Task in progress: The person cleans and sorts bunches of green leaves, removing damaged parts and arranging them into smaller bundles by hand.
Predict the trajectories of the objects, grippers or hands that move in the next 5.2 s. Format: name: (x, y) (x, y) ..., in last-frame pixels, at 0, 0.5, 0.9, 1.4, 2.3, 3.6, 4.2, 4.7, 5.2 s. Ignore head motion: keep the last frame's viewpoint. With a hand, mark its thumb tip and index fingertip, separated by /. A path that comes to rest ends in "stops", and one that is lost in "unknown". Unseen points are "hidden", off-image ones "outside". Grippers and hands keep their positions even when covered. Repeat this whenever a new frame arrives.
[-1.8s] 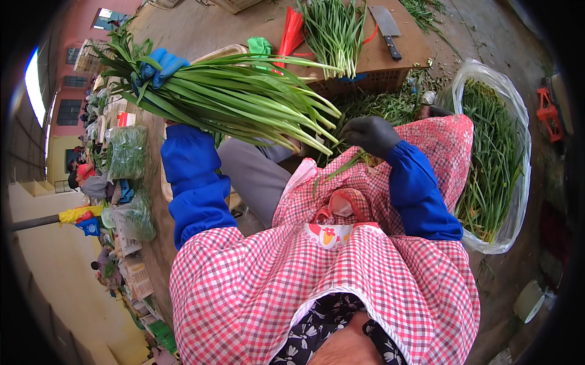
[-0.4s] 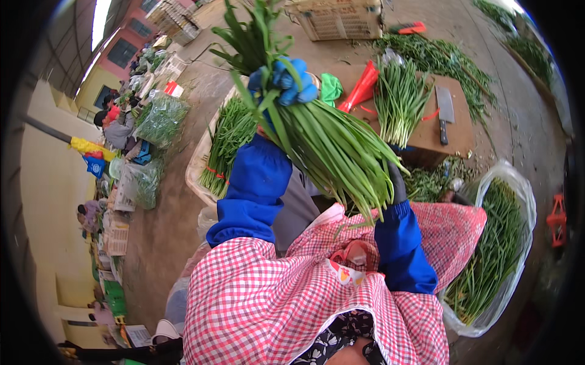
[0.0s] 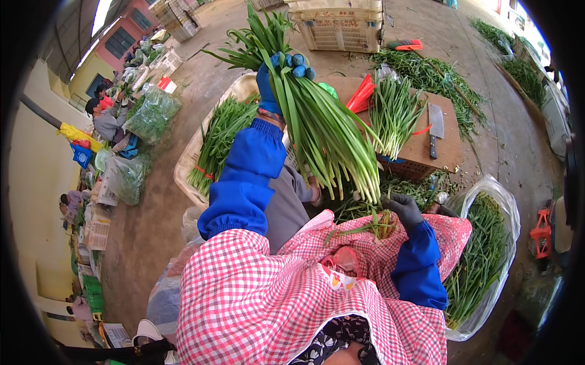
bunch of green garlic leaves: (313, 114) (324, 111) (329, 114) (333, 118) (332, 122) (319, 120) (328, 119) (319, 121) (375, 136)
left hand: (276, 55)/(288, 64) (283, 56)/(293, 57) (287, 58)/(297, 59) (290, 66)/(298, 67) (287, 71)/(295, 72) (266, 66)/(281, 65) (292, 67)/(303, 72) (280, 69)/(290, 75) (395, 91)/(397, 85)
right hand: (387, 204)/(383, 204) (363, 208)/(359, 200) (352, 188)/(356, 178) (368, 198)/(366, 195) (371, 170)/(373, 163) (373, 204)/(377, 205) (368, 174)/(371, 165) (379, 215)/(376, 214) (359, 166)/(399, 130)

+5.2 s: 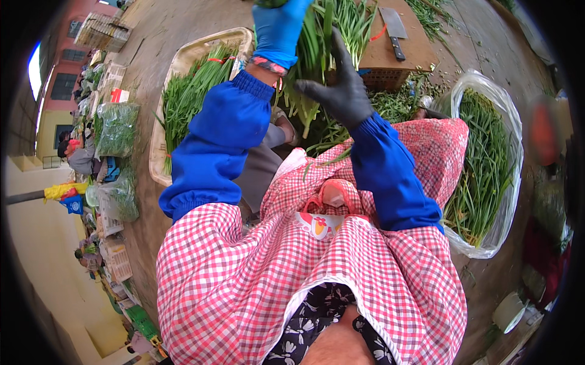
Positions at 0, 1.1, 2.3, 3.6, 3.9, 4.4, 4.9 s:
bunch of green garlic leaves: (309, 46) (258, 80) (254, 72) (251, 72) (243, 69) (260, 74) (252, 73)
left hand: outside (216, 26)/(230, 20) (197, 52)/(200, 47) (190, 66)/(198, 57) (188, 62)/(193, 56) (209, 53)/(214, 47) (195, 52)/(204, 43)
right hand: (304, 85)/(340, 32) (340, 111)/(340, 117) (316, 114)/(318, 100) (342, 126)/(339, 128) (362, 129)/(360, 115) (329, 104)/(326, 102) (375, 133)/(369, 110)

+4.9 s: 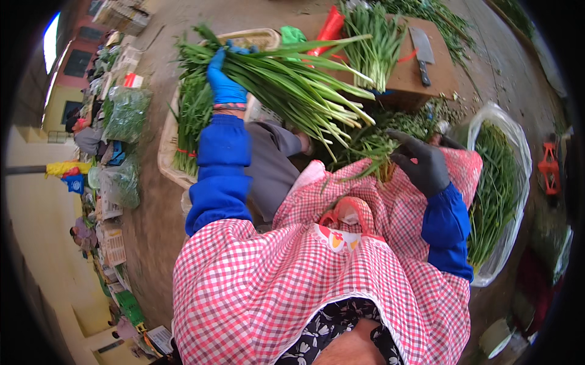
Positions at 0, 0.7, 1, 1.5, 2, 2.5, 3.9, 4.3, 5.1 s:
bunch of green garlic leaves: (279, 80) (321, 91) (341, 90) (333, 99) (378, 80) (450, 28) (373, 42) (370, 22) (378, 35)
left hand: (222, 49)/(232, 41) (304, 41)/(317, 36) (341, 74)/(345, 63) (299, 32)/(313, 30) (384, 23)/(389, 24) (403, 9)/(413, 11) (368, 42)/(354, 46) (387, 55)/(393, 36) (377, 55)/(380, 50)
right hand: (396, 159)/(394, 136) (364, 97)/(369, 70) (337, 65)/(343, 52) (390, 119)/(399, 76) (352, 96)/(347, 85) (447, 29)/(441, 23) (383, 43)/(385, 47) (397, 43)/(392, 38) (452, 129)/(451, 112)

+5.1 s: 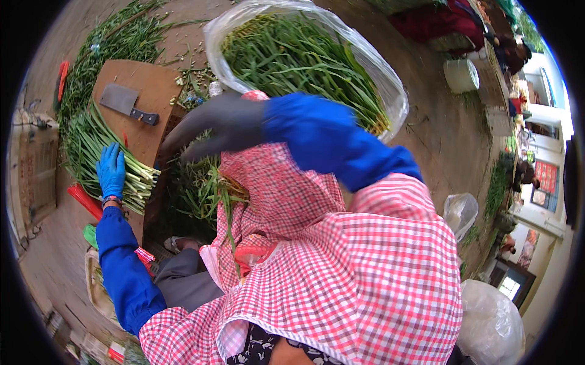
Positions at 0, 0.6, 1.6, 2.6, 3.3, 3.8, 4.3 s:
bunch of green garlic leaves: (99, 153) (110, 157) stops
bunch of green garlic leaves with yellowed stems: (324, 78) (324, 78) (340, 75) (332, 96) (305, 99) (308, 104) (312, 110)
left hand: (120, 155)/(116, 146) (161, 102)/(164, 87) (350, 113)/(357, 118) (336, 107)/(338, 108) (308, 108)/(321, 118) (311, 114)/(321, 122) (314, 120)/(319, 121)
right hand: (197, 153)/(178, 142) (361, 115)/(370, 87) (370, 102)/(369, 76) (361, 125)/(372, 96) (385, 123)/(388, 105) (347, 127)/(351, 115) (340, 149)/(345, 139)

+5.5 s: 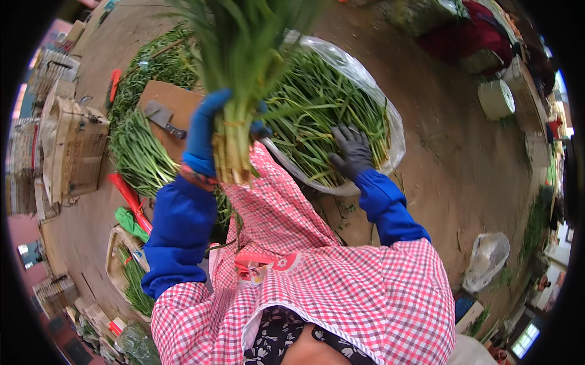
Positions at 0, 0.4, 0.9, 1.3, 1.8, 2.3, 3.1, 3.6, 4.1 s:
bunch of green garlic leaves with yellowed stems: (242, 73) (227, 110) (177, 150) (107, 136) (125, 122) (131, 125) (124, 116) (134, 111) (100, 160)
left hand: (217, 96)/(239, 88) (209, 152)/(227, 145) (179, 194)/(182, 172) (75, 118)/(75, 101) (110, 115)/(106, 104) (109, 120)/(113, 106) (100, 98)/(98, 88) (114, 97)/(114, 90) (49, 166)/(53, 156)
right hand: (333, 155)/(336, 127) (282, 172)/(264, 156) (180, 147)/(178, 143) (102, 107)/(101, 103) (122, 112)/(122, 106) (121, 116)/(116, 108) (145, 89)/(139, 89) (186, 93)/(179, 95) (178, 176)/(152, 159)

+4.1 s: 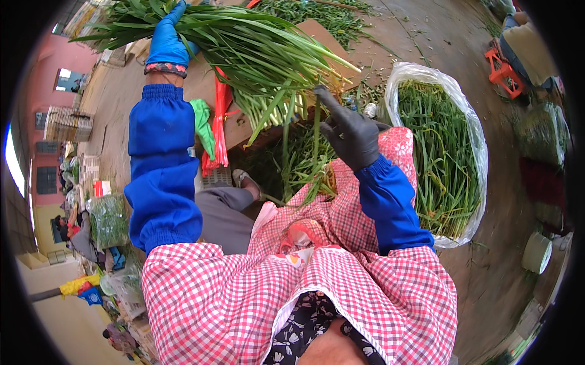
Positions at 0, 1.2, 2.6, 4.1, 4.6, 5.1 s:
bunch of green garlic leaves with yellowed stems: (242, 46) (165, 142) (168, 168) (152, 175) (157, 179) (152, 190)
left hand: (183, 5)/(191, 1) (109, 155)/(118, 137) (101, 166)/(107, 167) (86, 173)/(94, 174) (88, 177)/(95, 176) (85, 189)/(93, 188)
right hand: (323, 126)/(321, 93) (241, 171)/(244, 181) (301, 196)/(304, 200) (279, 183)/(278, 185) (266, 159)/(261, 149) (282, 168)/(275, 157)

